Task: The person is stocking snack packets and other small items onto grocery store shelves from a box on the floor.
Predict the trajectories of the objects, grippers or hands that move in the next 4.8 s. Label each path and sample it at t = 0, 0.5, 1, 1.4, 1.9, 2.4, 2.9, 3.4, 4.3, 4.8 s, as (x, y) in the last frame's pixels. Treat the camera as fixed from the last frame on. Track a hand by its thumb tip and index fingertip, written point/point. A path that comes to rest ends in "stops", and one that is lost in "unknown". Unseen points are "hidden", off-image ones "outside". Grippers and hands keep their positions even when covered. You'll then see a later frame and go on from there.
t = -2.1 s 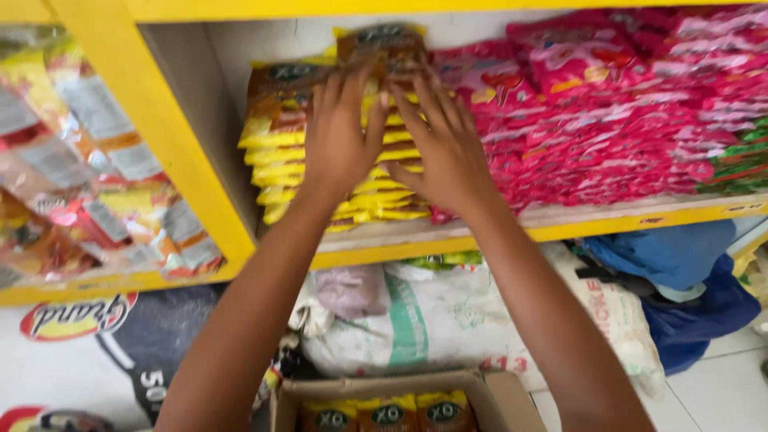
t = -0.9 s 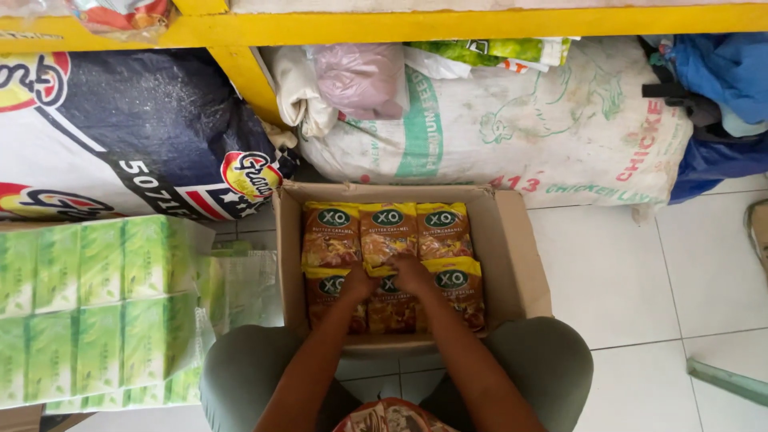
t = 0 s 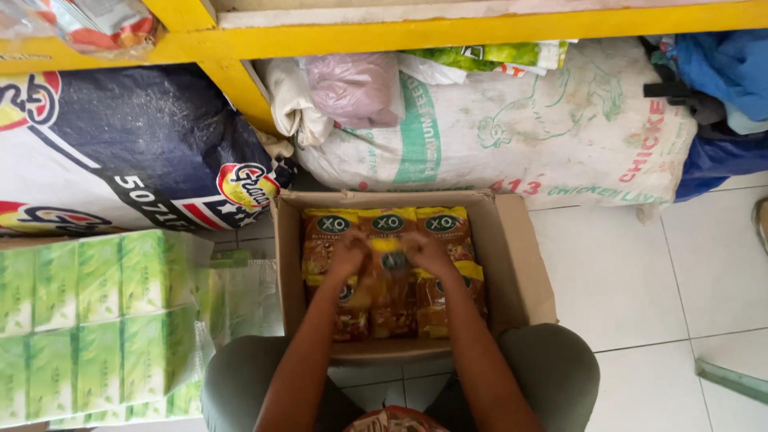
brown and yellow XO candy packet: (385, 271) (375, 232) (354, 248) (319, 158) hidden outside hidden hidden hidden hidden
brown and yellow XO candy packet: (344, 310) (344, 310) (344, 310) (344, 310) (344, 310) (344, 310) (344, 310) (344, 310) (338, 279) (369, 237)
left hand: (366, 250)/(366, 239) (359, 244)/(345, 235) (346, 246)/(343, 236) (288, 180)/(250, 114) outside outside outside (339, 156)/(332, 136) (353, 236)/(349, 241) (345, 234)/(348, 239)
right hand: (401, 255)/(401, 249) (388, 245)/(407, 212) (390, 280)/(384, 235) (391, 230)/(396, 144) outside outside outside (380, 185)/(380, 164) (357, 273)/(357, 273) (385, 228)/(389, 228)

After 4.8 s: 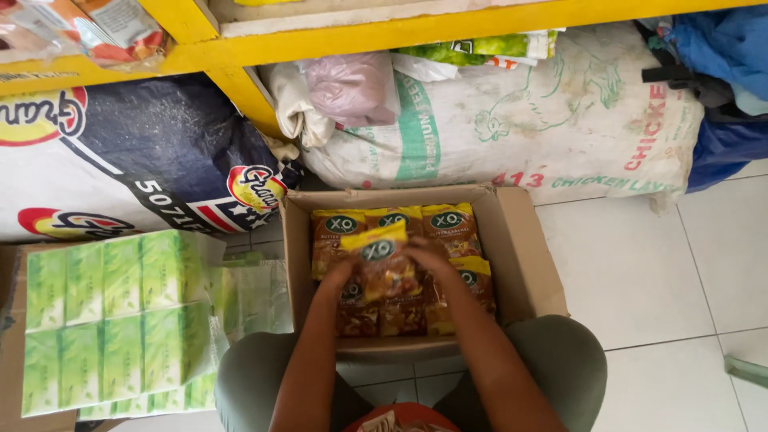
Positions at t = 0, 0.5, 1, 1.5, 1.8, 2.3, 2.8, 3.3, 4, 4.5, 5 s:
brown and yellow XO candy packet: (383, 260) (384, 233) (369, 261) (322, 206) hidden hidden hidden hidden hidden hidden hidden
brown and yellow XO candy packet: (394, 221) (394, 221) (394, 221) (394, 221) (394, 221) (394, 221) (394, 221) (394, 221) (394, 221) (392, 231) (395, 240)
left hand: (360, 256)/(363, 260) (377, 249)/(373, 246) (386, 264)/(380, 249) (356, 176)/(340, 122) outside unknown
right hand: (399, 251)/(403, 250) (402, 251)/(410, 214) (393, 295)/(383, 255) unknown

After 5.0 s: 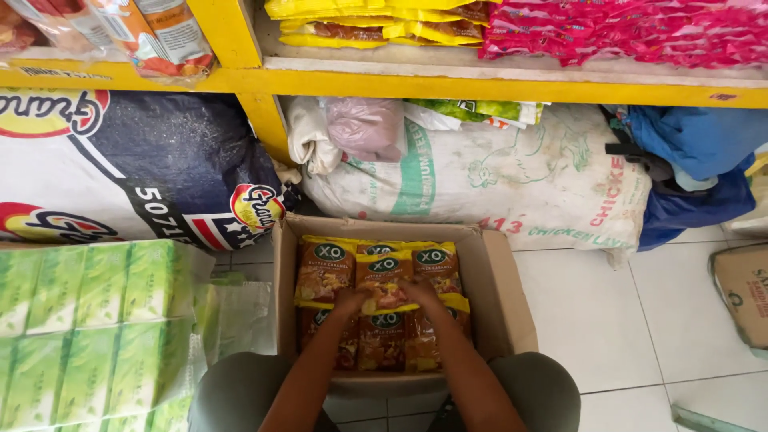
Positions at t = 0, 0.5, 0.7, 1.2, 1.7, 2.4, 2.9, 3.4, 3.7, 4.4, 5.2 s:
brown and yellow XO candy packet: (385, 281) (395, 274) (403, 270) (393, 259) outside outside outside outside outside hidden hidden
left hand: (374, 291)/(366, 299) (386, 278)/(380, 277) (394, 281)/(388, 272) (385, 271)/(382, 247) (344, 37)/outside outside outside outside outside (344, 270)/(332, 266) (343, 280)/(334, 281)
right hand: (396, 280)/(403, 283) (412, 276)/(408, 270) (421, 275)/(416, 265) (434, 293)/(424, 249) (468, 63)/outside outside outside outside outside (385, 292)/(381, 282) (367, 300)/(370, 288)

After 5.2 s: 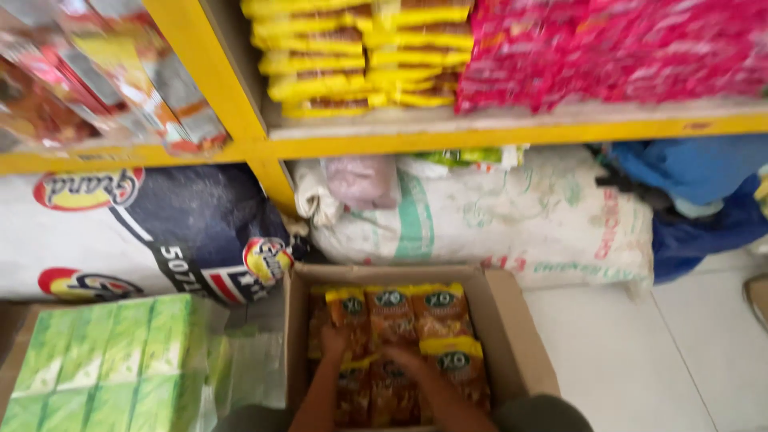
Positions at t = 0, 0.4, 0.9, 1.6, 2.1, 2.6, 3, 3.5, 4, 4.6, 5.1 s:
brown and yellow XO candy packet: (344, 322) (361, 319) (370, 309) (412, 179) outside outside outside outside stops
brown and yellow XO candy packet: (350, 391) (350, 391) (350, 391) (350, 391) (350, 391) (350, 391) (350, 391) (350, 391) (350, 391) (339, 370) (339, 361)
left hand: (353, 321)/(345, 323) (355, 315)/(350, 308) (362, 315)/(358, 301) (374, 214)/(344, 142) outside outside outside outside (346, 298)/(347, 302) (362, 330)/(356, 336) (345, 332)/(334, 330)
right hand: (378, 340)/(381, 328) (384, 321)/(383, 323) (398, 319)/(384, 306) (453, 221)/(448, 190) outside outside outside outside (400, 286)/(393, 286) (364, 361)/(363, 360) (367, 355)/(364, 353)

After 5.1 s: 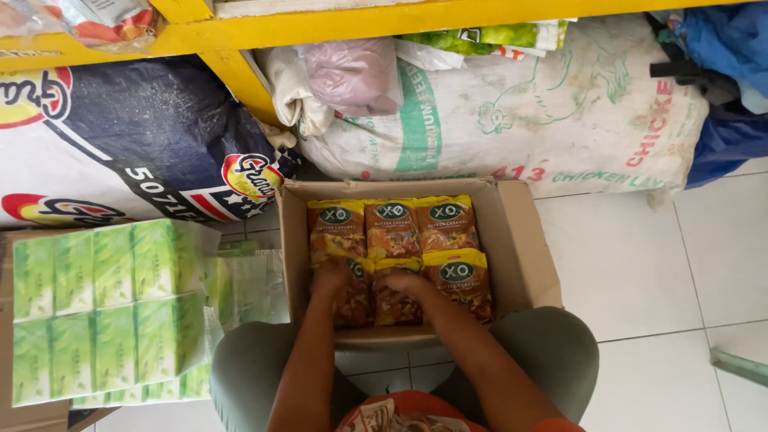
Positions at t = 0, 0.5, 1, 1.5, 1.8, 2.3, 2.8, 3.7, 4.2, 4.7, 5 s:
brown and yellow XO candy packet: (346, 289) (356, 238) (369, 259) (357, 251) (303, 95) hidden hidden hidden hidden hidden hidden
brown and yellow XO candy packet: (458, 286) (458, 286) (458, 286) (458, 286) (458, 286) (458, 286) (458, 286) (458, 286) (458, 286) (458, 286) (464, 270)
left hand: (352, 266)/(339, 262) (355, 236)/(344, 226) (366, 267)/(363, 262) (344, 251)/(329, 218) (309, 174)/(244, 64) unknown
right hand: (374, 284)/(370, 281) (376, 258)/(372, 257) (385, 267)/(387, 257) (419, 280)/(395, 230) (446, 155)/(466, 60) unknown

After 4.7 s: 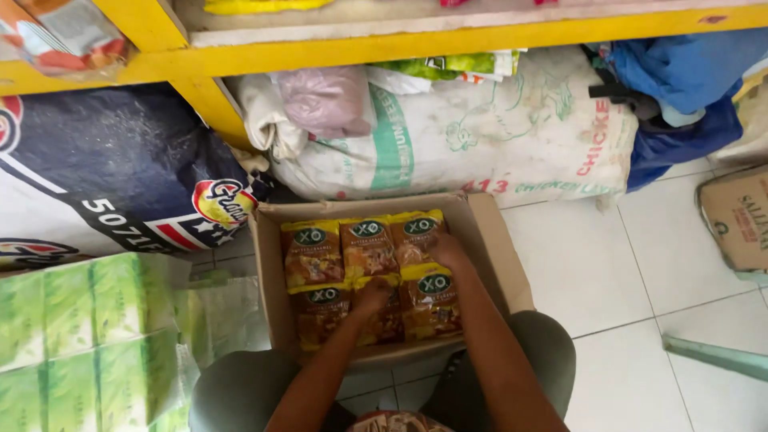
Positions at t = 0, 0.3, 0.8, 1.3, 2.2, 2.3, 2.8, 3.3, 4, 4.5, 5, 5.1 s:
brown and yellow XO candy packet: (432, 300) (429, 297) (406, 263) (393, 264) outside outside outside outside hidden hidden hidden hidden
brown and yellow XO candy packet: (419, 238) (419, 238) (419, 238) (419, 238) (419, 238) (419, 238) (419, 238) (419, 238) (419, 238) (419, 238) (407, 237) (404, 240)
left hand: (392, 287)/(392, 285) (409, 303)/(411, 303) (395, 282)/(396, 275) (376, 267)/(372, 258) outside unknown
right hand: (426, 244)/(426, 243) (429, 253)/(431, 242) (426, 246)/(431, 232) (409, 276)/(405, 269) outside outside outside outside (522, 6)/outside (405, 245)/(406, 240) (419, 250)/(438, 245) (417, 253)/(434, 249)

